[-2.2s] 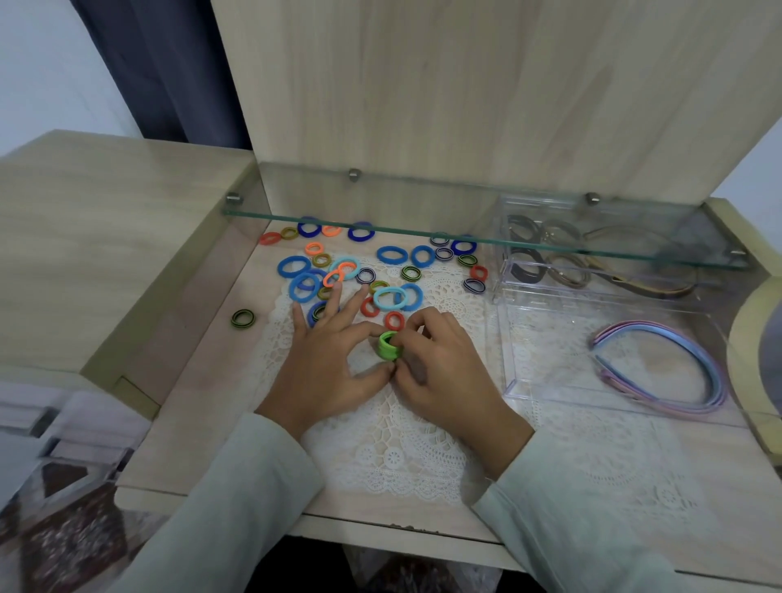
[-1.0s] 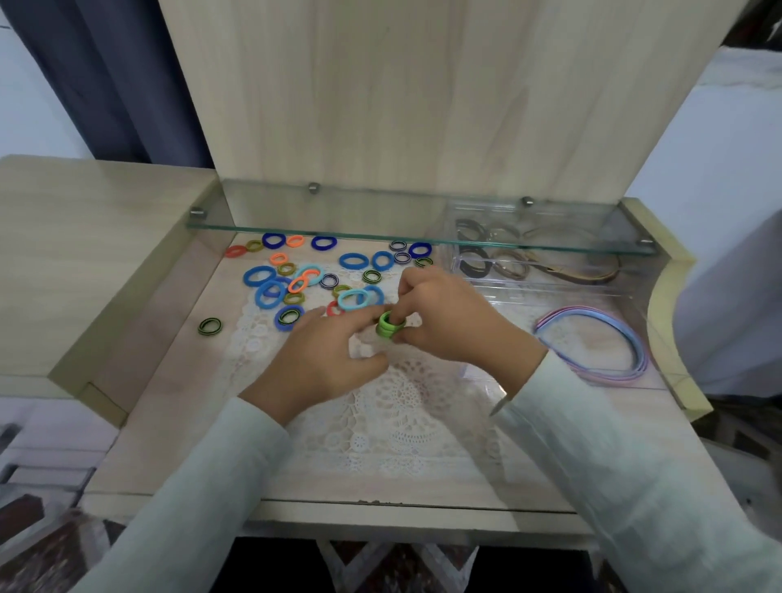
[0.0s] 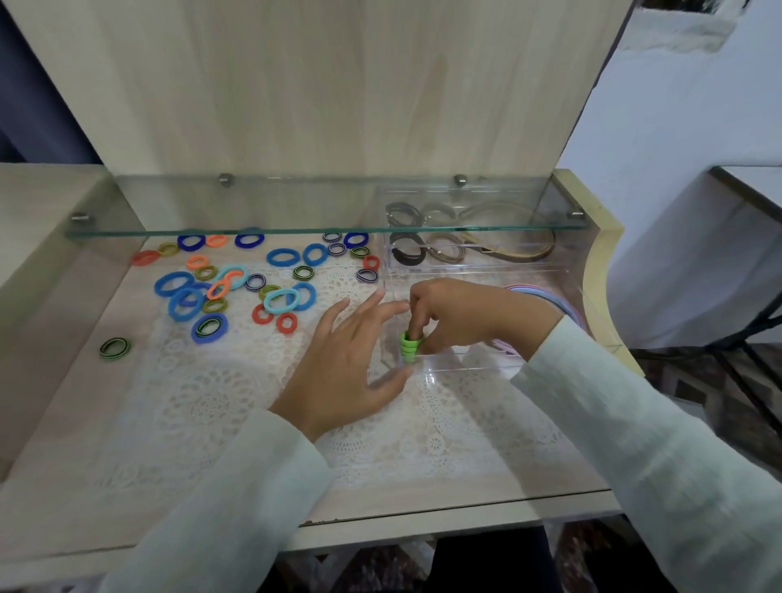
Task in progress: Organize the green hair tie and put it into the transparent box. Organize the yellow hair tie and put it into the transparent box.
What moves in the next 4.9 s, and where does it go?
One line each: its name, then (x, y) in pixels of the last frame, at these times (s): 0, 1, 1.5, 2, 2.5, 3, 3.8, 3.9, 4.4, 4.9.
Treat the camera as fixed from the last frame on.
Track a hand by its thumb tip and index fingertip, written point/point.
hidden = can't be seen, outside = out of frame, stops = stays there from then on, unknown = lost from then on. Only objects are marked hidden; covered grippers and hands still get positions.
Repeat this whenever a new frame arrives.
left hand: (411, 368)/(406, 304) (407, 372)/(409, 345) (407, 380)/(410, 347) (406, 377)/(407, 330) (407, 375)/(401, 322) (406, 374)/(399, 323) (380, 361)/(398, 313) (370, 352)/(388, 309) (273, 329)/(289, 309) (219, 328)/(217, 307)
right hand: (411, 351)/(401, 347) (440, 329)/(417, 343) (438, 319)/(405, 340) (460, 313)/(415, 324) (451, 329)/(422, 341) (448, 333)/(415, 344) (450, 331)/(417, 340) (449, 328)/(414, 339) (381, 301)/(348, 283) (264, 323)/(257, 294)

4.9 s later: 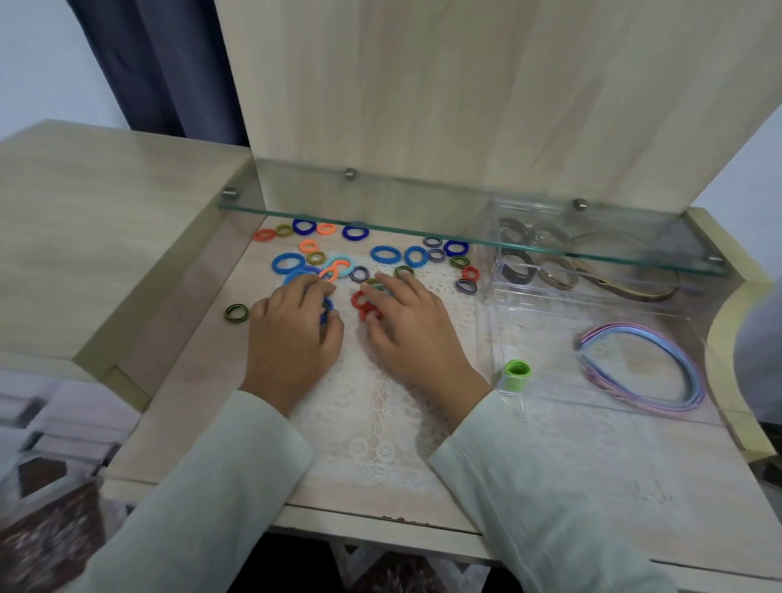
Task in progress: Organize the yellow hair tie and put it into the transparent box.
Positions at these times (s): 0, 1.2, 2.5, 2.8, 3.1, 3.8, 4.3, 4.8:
yellow hair tie: hidden (351, 309) (361, 322) stops
yellow hair tie: (315, 258) (315, 258) (315, 258) (315, 258) (315, 258) (318, 258) (320, 259) (340, 282)
left hand: (328, 312)/(327, 293) (341, 323)/(350, 314) (307, 316)/(316, 301) (307, 317)/(317, 301) (297, 303)/(308, 286) (316, 265)/(312, 258) (319, 264)/(316, 263) (335, 289)/(337, 285)
right hand: (371, 315)/(365, 286) (394, 301)/(394, 292) (362, 319)/(362, 316) (360, 324)/(360, 318) (389, 298)/(387, 290) (409, 292)/(433, 273) (409, 293)/(434, 277) (408, 295)/(434, 280)

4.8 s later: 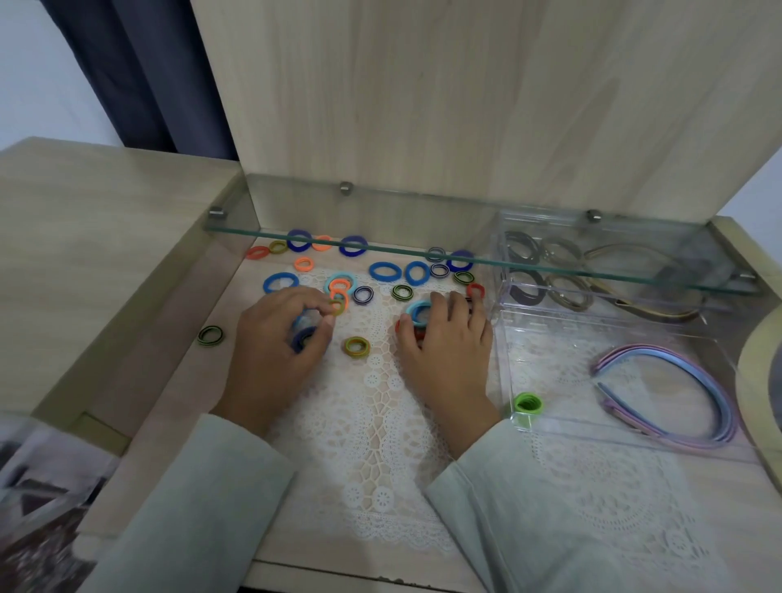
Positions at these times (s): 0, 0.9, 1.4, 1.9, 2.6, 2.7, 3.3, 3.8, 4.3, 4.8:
yellow hair tie: (334, 306) (358, 340) (358, 341) (358, 341) (358, 341) (358, 341) (358, 341) hidden hidden hidden
yellow hair tie: (277, 247) (277, 247) (277, 247) (277, 247) (301, 268) (305, 272) (331, 295) (358, 335) stops
left hand: (328, 315)/(330, 311) (353, 355)/(351, 332) (336, 337)/(341, 306) (293, 262)/(268, 251) (277, 251)/(274, 261) (279, 247)/(276, 260) (314, 301)/(316, 304) (347, 338)/(352, 335) (346, 341)/(351, 339) (334, 333)/(349, 314)
right hand: (407, 317)/(436, 299) (410, 314)/(434, 303) (410, 314)/(433, 302) (409, 312)/(435, 298) (407, 312)/(434, 297) (406, 313)/(435, 297) (410, 314)/(434, 298) (408, 317)/(433, 302) (403, 318)/(441, 294) (399, 317)/(425, 286)

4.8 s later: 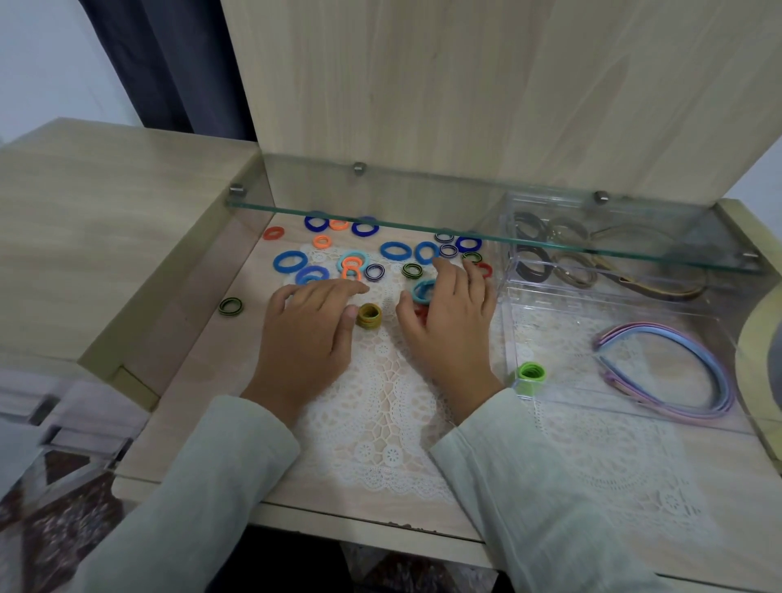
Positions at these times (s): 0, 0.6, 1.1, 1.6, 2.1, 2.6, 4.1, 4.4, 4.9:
yellow hair tie: (369, 319) (369, 319) (369, 319) (370, 319) (370, 319) (371, 319) (559, 344) (557, 365) (553, 373)
left hand: (347, 304)/(361, 287) (334, 311)/(337, 275) (329, 308)/(338, 271) (330, 310)/(341, 277) (338, 311)/(350, 270) (342, 314)/(348, 269) (559, 330)/(602, 322) (570, 382)/(570, 323) (542, 398)/(567, 324)
right hand: (409, 291)/(434, 263) (365, 326)/(365, 305) (359, 333)/(373, 320) (368, 331)/(375, 325) (366, 317)/(373, 310) (364, 319)/(373, 302) (564, 357)/(553, 342) (567, 374)/(553, 367) (583, 375)/(541, 367)

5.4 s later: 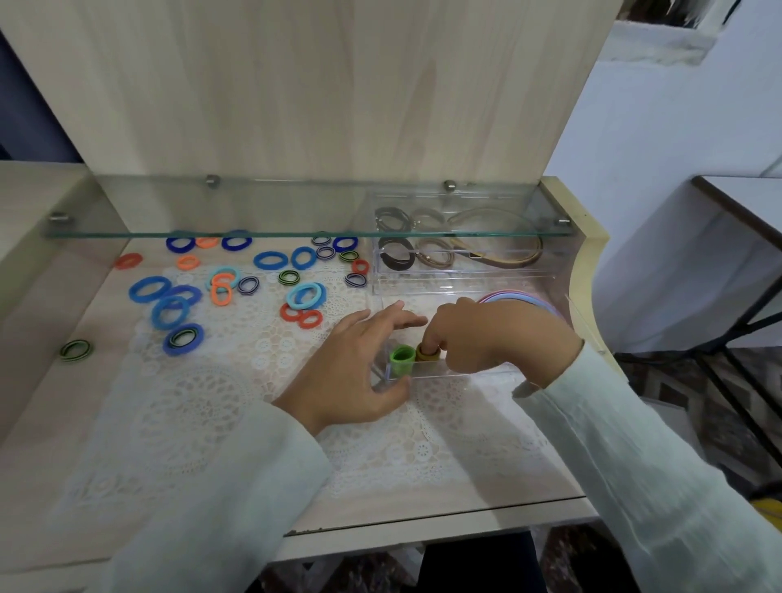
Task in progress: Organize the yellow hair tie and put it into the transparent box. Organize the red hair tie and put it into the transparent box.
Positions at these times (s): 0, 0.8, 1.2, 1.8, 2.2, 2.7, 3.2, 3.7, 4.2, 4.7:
left hand: (412, 377)/(425, 313) (407, 375)/(413, 352) (410, 385)/(425, 353) (415, 393)/(426, 352) (417, 391)/(428, 343) (427, 377)/(415, 326) (424, 372)/(411, 319) (366, 317)/(369, 286) (272, 323)/(280, 313) (273, 330)/(286, 311)
right hand: (434, 354)/(422, 355) (438, 351)/(421, 354) (449, 348)/(430, 354) (454, 343)/(421, 354) (468, 315)/(425, 328) (455, 337)/(424, 342) (441, 343)/(418, 348) (462, 331)/(424, 329) (304, 318)/(304, 276) (312, 328)/(311, 310)

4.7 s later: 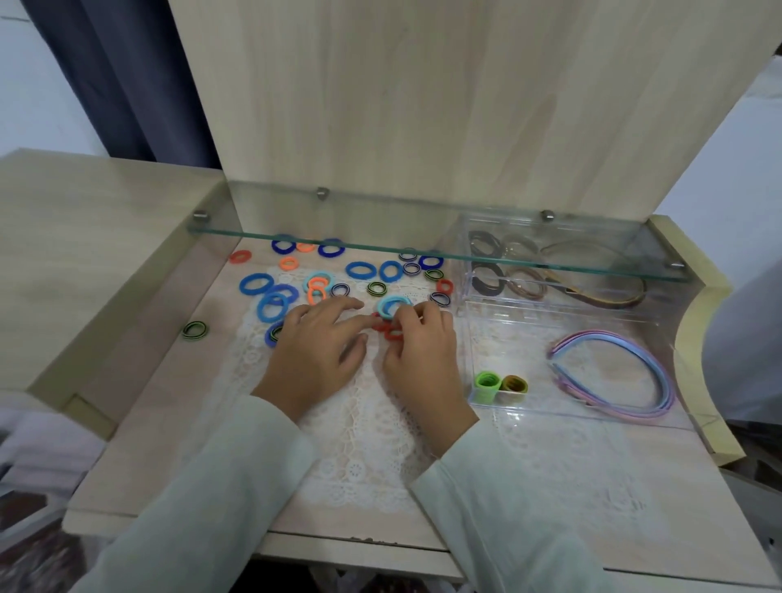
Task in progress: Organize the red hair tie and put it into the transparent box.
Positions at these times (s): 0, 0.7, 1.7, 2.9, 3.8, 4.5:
red hair tie: (380, 324) (359, 340) (350, 352) stops
red hair tie: (393, 334) (392, 329) (375, 326) (350, 348) stops
red hair tie: (445, 287) (445, 287) (445, 287) (445, 287) hidden (425, 290)
left hand: (361, 338)/(373, 321) (366, 343)/(357, 342) (326, 339)/(337, 319) (306, 328)/(313, 307) (280, 293)/(254, 272) (262, 264)/(250, 250)
right hand: (396, 341)/(397, 323) (396, 339)/(395, 332) (372, 333)/(378, 318) (385, 314)/(387, 295) (407, 297)/(420, 277) (409, 302)/(421, 290)

